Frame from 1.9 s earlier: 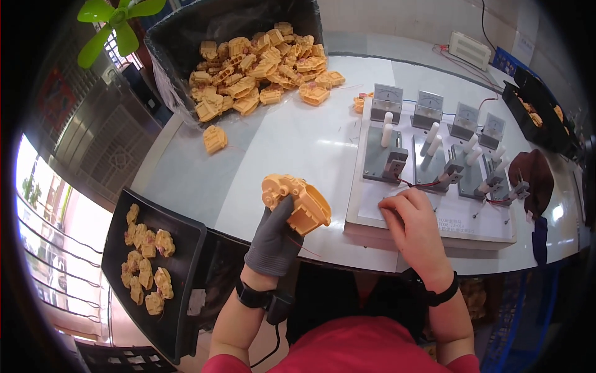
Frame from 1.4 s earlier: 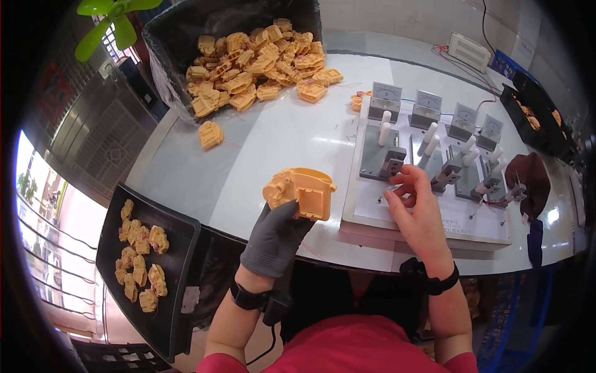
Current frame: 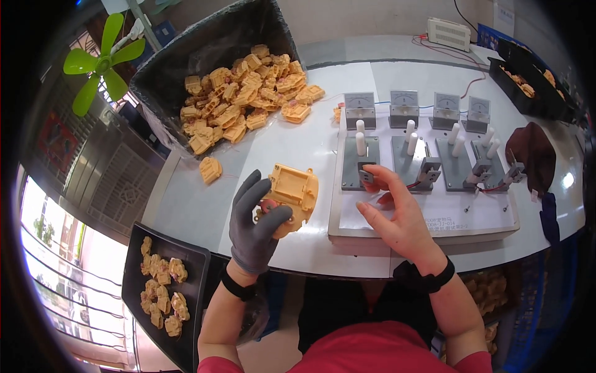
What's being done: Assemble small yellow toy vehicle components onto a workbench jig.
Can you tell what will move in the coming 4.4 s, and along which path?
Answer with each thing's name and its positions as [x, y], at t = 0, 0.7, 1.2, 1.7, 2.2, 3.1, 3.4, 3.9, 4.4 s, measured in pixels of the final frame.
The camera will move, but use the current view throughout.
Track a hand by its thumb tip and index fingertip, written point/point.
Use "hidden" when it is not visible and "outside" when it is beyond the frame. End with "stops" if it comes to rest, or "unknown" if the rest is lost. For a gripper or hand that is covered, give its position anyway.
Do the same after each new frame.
yellow plastic toy gearbox: [290, 198] [353, 125] [360, 146] [358, 141] stops
yellow plastic toy gearbox: [210, 170] [210, 170] [210, 170] [210, 170] [210, 170] [230, 190] [333, 243] [382, 219] [329, 220]
left hand: [286, 213]/[285, 208] [340, 131]/[353, 129] [347, 144]/[383, 120] [325, 154]/[342, 110] [223, 183]/[206, 168] [234, 205]/[231, 182] [312, 268]/[312, 206] [365, 235]/[366, 200] [309, 211]/[342, 203]
right hand: [362, 208]/[369, 169] [358, 217]/[363, 183] [356, 214]/[363, 184] [371, 206]/[381, 183] [366, 225]/[368, 210] [371, 223]/[371, 204] [361, 258]/[370, 203] [397, 252]/[404, 214] [438, 192]/[448, 166]

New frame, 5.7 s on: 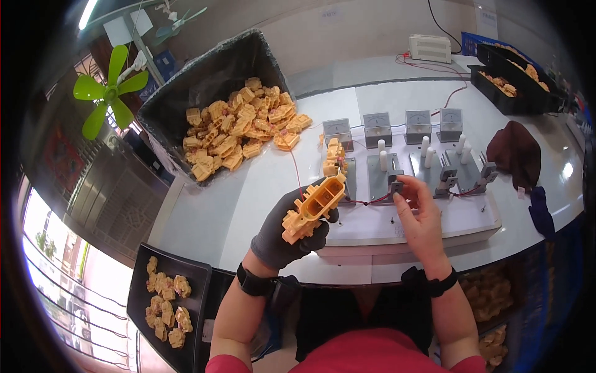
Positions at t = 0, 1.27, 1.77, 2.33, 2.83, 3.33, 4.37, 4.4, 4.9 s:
yellow plastic toy gearbox: [314, 209] [383, 158] [380, 148] stops
yellow plastic toy gearbox: [203, 169] [203, 169] [203, 169] [203, 169] [203, 169] [203, 169] [219, 185] [221, 183] [312, 202]
large black bin of yellow parts: [219, 107] [219, 107] [219, 107] [223, 110] [217, 113] [216, 119] [216, 109] stops
left hand: [318, 214]/[327, 193] [387, 146]/[376, 126] [241, 198]/[231, 188] [185, 160]/[180, 162] [193, 175]/[191, 177] [190, 179]/[188, 181] [220, 192]/[211, 176] [222, 189]/[212, 173] [319, 218]/[302, 194]
right hand: [398, 199]/[401, 179] [397, 201]/[405, 183] [412, 205]/[418, 187] [428, 209]/[442, 183] [426, 210]/[440, 180] [416, 201]/[433, 170] [412, 193]/[425, 165] [412, 193]/[425, 165] [415, 206]/[418, 187]

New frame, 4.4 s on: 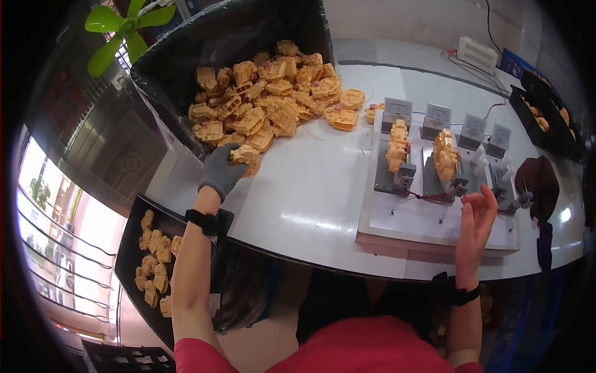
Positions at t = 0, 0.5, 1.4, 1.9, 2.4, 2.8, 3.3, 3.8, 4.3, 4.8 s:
yellow plastic toy gearbox: [246, 159] [383, 205] [456, 185] [460, 184] [482, 163] [480, 143] [483, 156] [479, 153] [483, 167] [483, 167]
left hand: [247, 166]/[234, 146] [382, 221]/[362, 191] [421, 169]/[445, 175] [418, 160]/[454, 173] [473, 174]/[467, 151] [471, 159]/[479, 138] [476, 162]/[486, 151] [473, 186]/[490, 166] [340, 217]/[333, 191] [361, 234]/[349, 207]
right hand: [465, 207]/[481, 183] [469, 221]/[473, 203] [478, 228]/[486, 209] [488, 212]/[492, 194] [483, 223]/[489, 209] [483, 223]/[490, 208] [482, 225]/[490, 208] [478, 225]/[486, 209] [476, 229]/[478, 226] [476, 233]/[478, 228]

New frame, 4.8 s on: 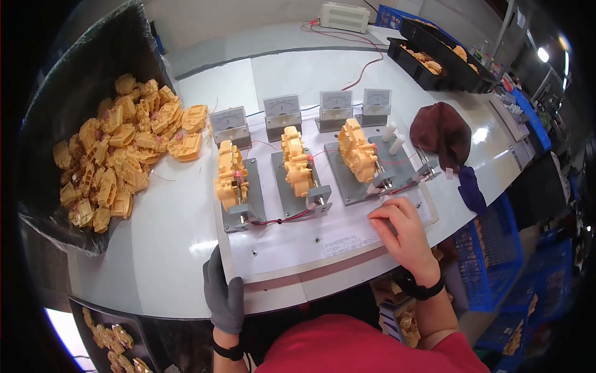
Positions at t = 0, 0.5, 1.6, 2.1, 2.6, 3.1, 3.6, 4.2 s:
right hand: [375, 224]/[375, 218] [377, 223]/[376, 218] [375, 226]/[377, 221] [378, 225]/[378, 220] [376, 225]/[377, 219] [376, 224]/[378, 219] [377, 221]/[378, 217] [322, 242]/[320, 235]

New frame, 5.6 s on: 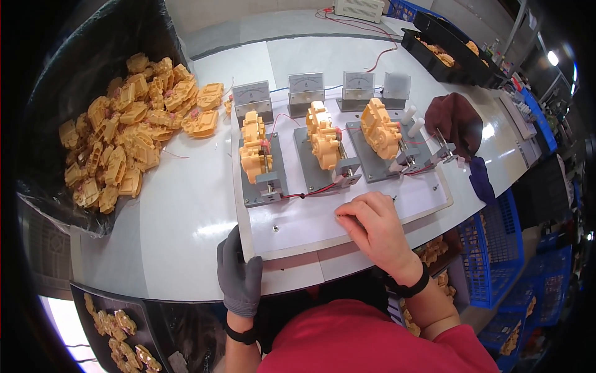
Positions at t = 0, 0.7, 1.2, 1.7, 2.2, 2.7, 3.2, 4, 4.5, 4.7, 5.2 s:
left hand: [260, 257]/[238, 228] [258, 256]/[234, 228] [284, 235]/[256, 212] [280, 231]/[254, 209] [282, 228]/[257, 207] [281, 231]/[255, 209] [282, 238]/[257, 217] [257, 261]/[239, 234] [260, 261]/[240, 234] [262, 261]/[241, 234] [267, 264]/[246, 237]
right hand: [342, 219]/[344, 214] [337, 212]/[340, 209] [349, 200]/[354, 191] [347, 196]/[350, 188] [350, 193]/[353, 183] [351, 193]/[354, 185] [362, 202]/[363, 197] [351, 219]/[350, 214] [349, 225]/[347, 215] [305, 246]/[301, 234] [285, 233]/[286, 229]

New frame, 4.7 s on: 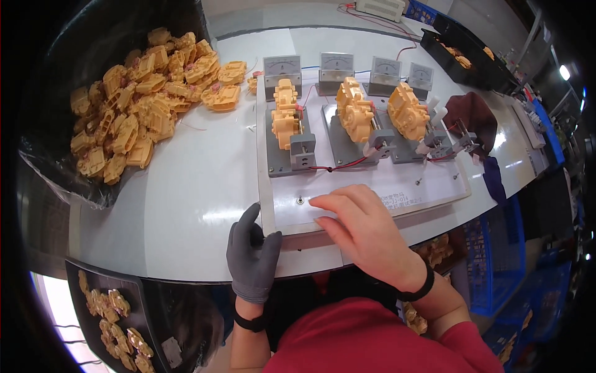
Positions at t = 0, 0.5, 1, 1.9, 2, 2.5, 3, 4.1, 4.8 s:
left hand: [276, 237]/[256, 208] [281, 240]/[261, 210] [282, 241]/[262, 213] [282, 240]/[261, 212] [283, 239]/[261, 212] [279, 240]/[261, 213] [275, 238]/[258, 212] [264, 241]/[248, 214] [284, 210]/[282, 198]
right hand: [327, 218]/[324, 204] [306, 205]/[307, 201] [306, 208]/[307, 203] [308, 208]/[309, 200] [309, 207]/[310, 200] [308, 206]/[309, 198] [379, 196]/[379, 187] [417, 189]/[418, 179] [416, 180]/[418, 174]

